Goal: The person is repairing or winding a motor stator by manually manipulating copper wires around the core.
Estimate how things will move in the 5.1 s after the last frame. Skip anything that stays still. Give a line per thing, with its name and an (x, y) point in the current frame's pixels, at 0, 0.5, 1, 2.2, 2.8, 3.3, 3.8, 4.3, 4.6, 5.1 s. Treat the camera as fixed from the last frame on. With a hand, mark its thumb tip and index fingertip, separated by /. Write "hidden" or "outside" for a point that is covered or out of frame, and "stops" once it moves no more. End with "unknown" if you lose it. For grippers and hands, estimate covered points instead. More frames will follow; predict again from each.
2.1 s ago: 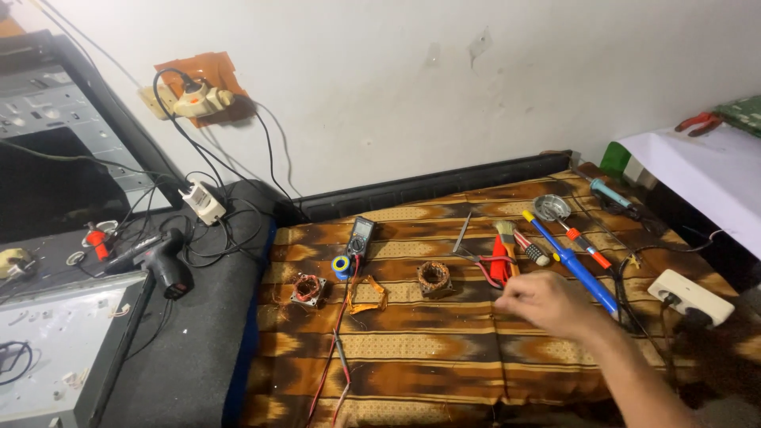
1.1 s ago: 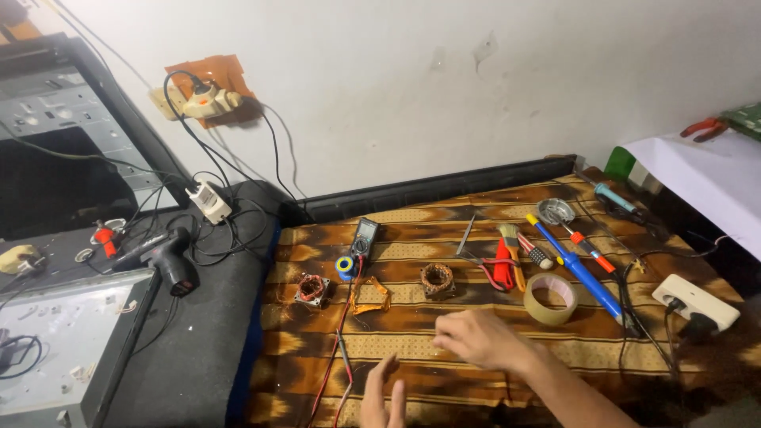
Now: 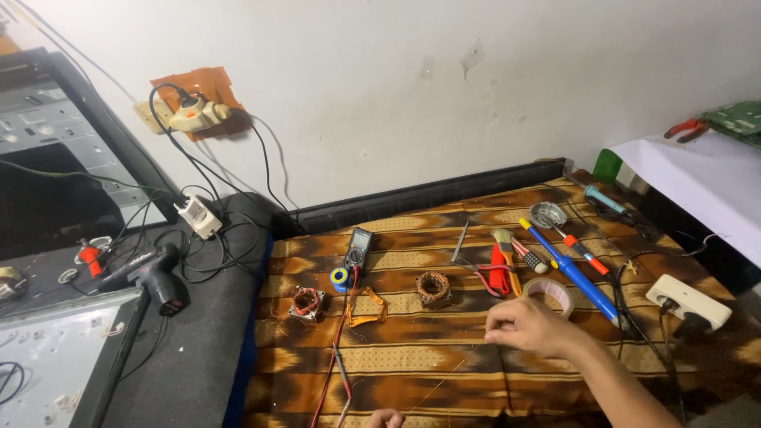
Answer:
thin copper wire strand: (458, 366) (480, 362) (505, 326) (461, 356) (471, 342) (476, 347) (475, 340) (490, 331) (462, 308) (456, 314)
motor stator with copper windings: (433, 289) (433, 289) (433, 289) (433, 289) (433, 289) (433, 289) (433, 289) (433, 289) (431, 290) (419, 272)
right hand: (487, 341)/(494, 343) (514, 328)/(522, 324) (543, 268)/(547, 276) (472, 349)/(460, 343) (477, 339)/(472, 332) (480, 341)/(479, 333) (481, 334)/(479, 331) (489, 287)/(485, 289) (451, 271)/(448, 274) (445, 256)/(441, 255)

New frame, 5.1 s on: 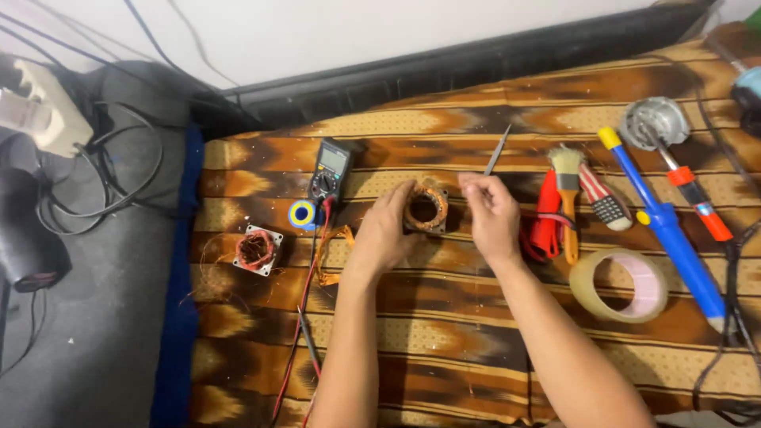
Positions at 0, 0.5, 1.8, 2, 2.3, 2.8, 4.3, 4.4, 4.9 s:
thin copper wire strand: (476, 279) (473, 295) (452, 258) (447, 275) (480, 288) (477, 298) (472, 293) (472, 294) (457, 251)
left hand: (422, 240)/(414, 182) (442, 221)/(431, 213) (435, 222)/(440, 215) (433, 219)/(430, 214) (417, 214)/(415, 211) (420, 210)/(424, 202) (429, 207)/(425, 205) (428, 206)/(425, 206) (429, 200)/(428, 202)
right hand: (470, 185)/(465, 184) (471, 186)/(466, 184) (455, 194)/(451, 196) (456, 189)/(451, 190) (462, 208)/(455, 214) (463, 211)/(461, 219) (448, 217)/(443, 222) (448, 217)/(442, 219) (452, 210)/(444, 187)

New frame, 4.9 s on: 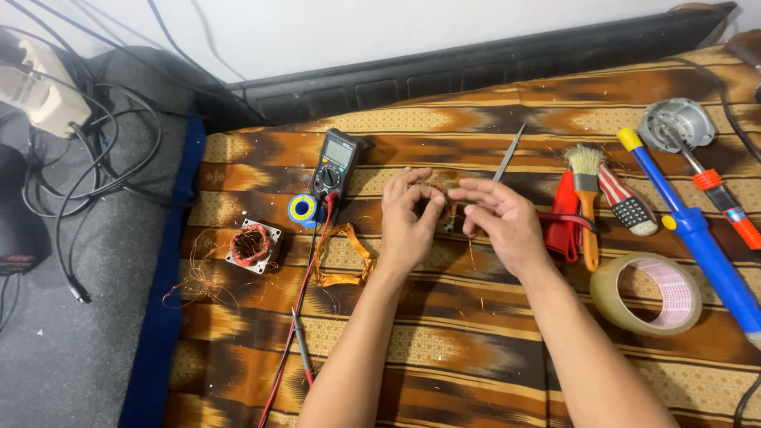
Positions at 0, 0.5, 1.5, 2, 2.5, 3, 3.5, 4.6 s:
thin copper wire strand: (472, 256) (461, 225) (499, 310) (492, 371) (460, 422) (464, 348) (475, 379) outside
motor stator with copper windings: (435, 207) (438, 211) (445, 251) stops
left hand: (442, 199)/(441, 201) (458, 216)/(457, 214) (321, 281)/(385, 279) (410, 376)/(389, 364) (458, 372)/(430, 363) outside outside (449, 375)/(394, 402)
right hand: (467, 210)/(459, 186) (457, 208)/(455, 188) outside unknown

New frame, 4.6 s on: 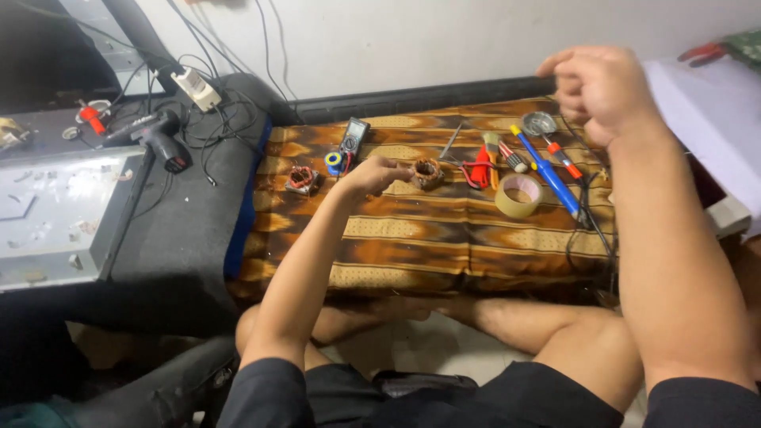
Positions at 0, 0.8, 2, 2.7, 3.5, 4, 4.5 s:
thin copper wire strand: (464, 137) (410, 176) (406, 166) (400, 173) (396, 139) (385, 186) (432, 143)
motor stator with copper windings: (426, 174) (421, 172) (417, 160) (415, 158) (427, 159) stops
left hand: (414, 173)/(390, 180) (408, 173)/(405, 180) (405, 159)/(402, 165) (401, 153)/(403, 159) (259, 125)/(273, 129) (229, 130)/(244, 132) (295, 128)/(304, 135)
right hand: (566, 75)/(540, 78) (423, 166)/(407, 153) (410, 165)/(410, 159) (405, 172)/(404, 168) (458, 144)/(452, 139) (429, 201)/(428, 199) (479, 143)/(468, 143)

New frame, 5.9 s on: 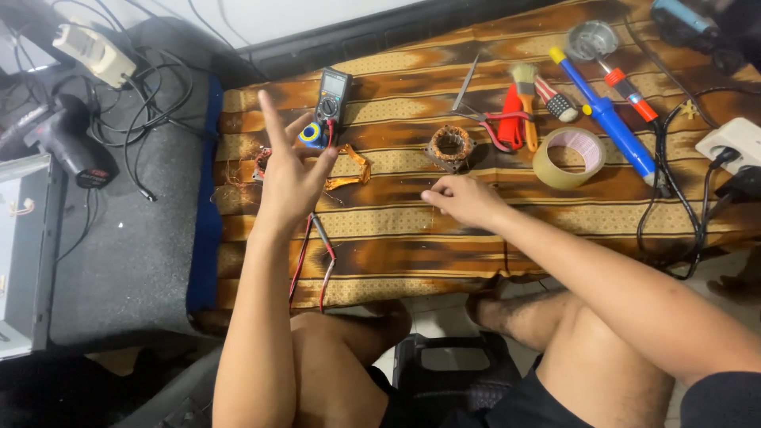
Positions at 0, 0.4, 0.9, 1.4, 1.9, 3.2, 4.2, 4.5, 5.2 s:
thin copper wire strand: (430, 214) (436, 194) (466, 177) (448, 197) (465, 176) (462, 174) (457, 126) (462, 125) (484, 163)
motor stator with copper windings: (449, 147) (449, 147) (449, 147) (449, 147) (449, 147) (449, 147) (449, 147) (449, 147) (465, 153)
left hand: (332, 154)/(258, 90) (257, 115)/(264, 92) (245, 123)/(255, 106) (305, 144)/(287, 158) (457, 166)/(449, 163) (441, 144)/(445, 152) (413, 130)/(425, 120) (432, 131)/(431, 120) (459, 168)/(452, 165)
right hand: (425, 196)/(429, 196) (470, 181)/(472, 192) (505, 179)/(502, 198) (479, 205)/(479, 208) (479, 183)/(481, 191) (477, 188)/(486, 195) (482, 141)/(487, 150) (487, 143)/(496, 154) (504, 162)/(506, 170)

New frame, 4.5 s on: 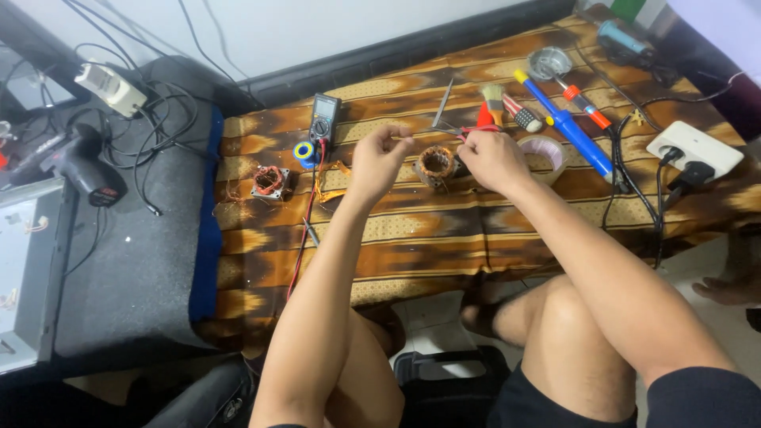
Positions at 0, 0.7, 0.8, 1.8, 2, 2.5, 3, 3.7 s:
thin copper wire strand: (438, 136) (460, 170) (462, 169) (453, 175) (458, 137) (533, 137) (504, 148) (475, 159)
left hand: (411, 141)/(410, 131) (439, 175)/(433, 174) (440, 175)/(433, 174) (411, 115)/(423, 99) (433, 124)/(436, 114) (451, 162)/(456, 157) (475, 166)/(469, 168) (473, 162)/(466, 162)
right hand: (461, 151)/(470, 160) (477, 168)/(480, 174) (481, 167)/(483, 174) (466, 162)/(486, 176) (472, 152)/(493, 165) (676, 64)/(687, 83) outside (480, 167)/(481, 172)

